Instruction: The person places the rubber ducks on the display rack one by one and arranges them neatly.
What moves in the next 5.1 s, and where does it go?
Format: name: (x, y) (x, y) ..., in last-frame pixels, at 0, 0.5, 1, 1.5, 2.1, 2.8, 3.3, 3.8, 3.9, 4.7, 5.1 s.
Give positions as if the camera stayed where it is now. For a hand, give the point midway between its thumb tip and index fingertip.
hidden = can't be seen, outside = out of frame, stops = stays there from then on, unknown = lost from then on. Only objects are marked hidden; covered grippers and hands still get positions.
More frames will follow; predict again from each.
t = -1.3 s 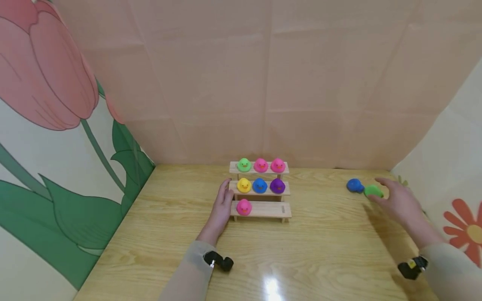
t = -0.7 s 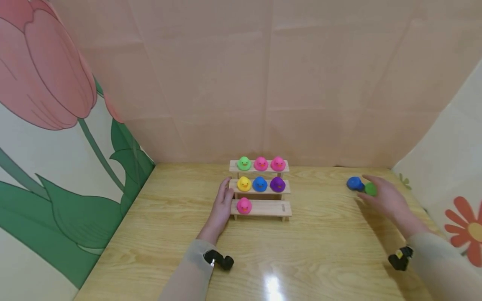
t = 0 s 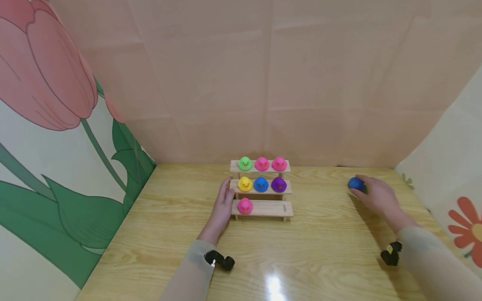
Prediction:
blue rubber duck: (356, 184) (356, 185) (350, 188) (348, 189) (344, 185) (333, 184) (323, 188) (308, 193) (306, 194) (277, 207) (268, 209)
right hand: (363, 183) (364, 183) (358, 186) (355, 187) (350, 183) (337, 184) (328, 187) (314, 195) (312, 196) (283, 208) (275, 211)

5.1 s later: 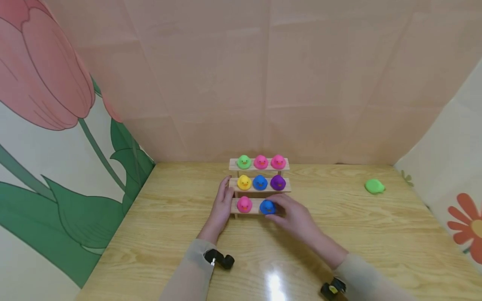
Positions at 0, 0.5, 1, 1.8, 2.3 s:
right hand: (274, 209) (269, 207) (268, 208) (271, 206) (293, 202)

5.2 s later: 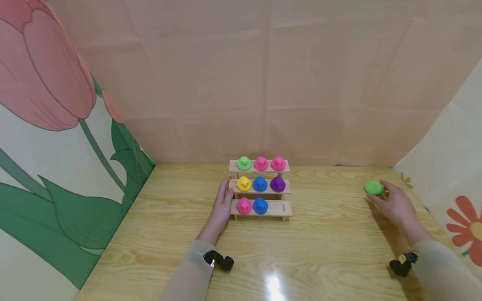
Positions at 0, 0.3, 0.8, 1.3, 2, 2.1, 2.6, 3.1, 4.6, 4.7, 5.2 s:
green rubber duck: (374, 188) (374, 189) (372, 189) (369, 189) (358, 185) (356, 185) (344, 185) (329, 188) (283, 208) stops
right hand: (385, 187) (385, 188) (385, 188) (380, 189) (365, 187) (363, 186) (349, 187) (334, 191) (291, 209) stops

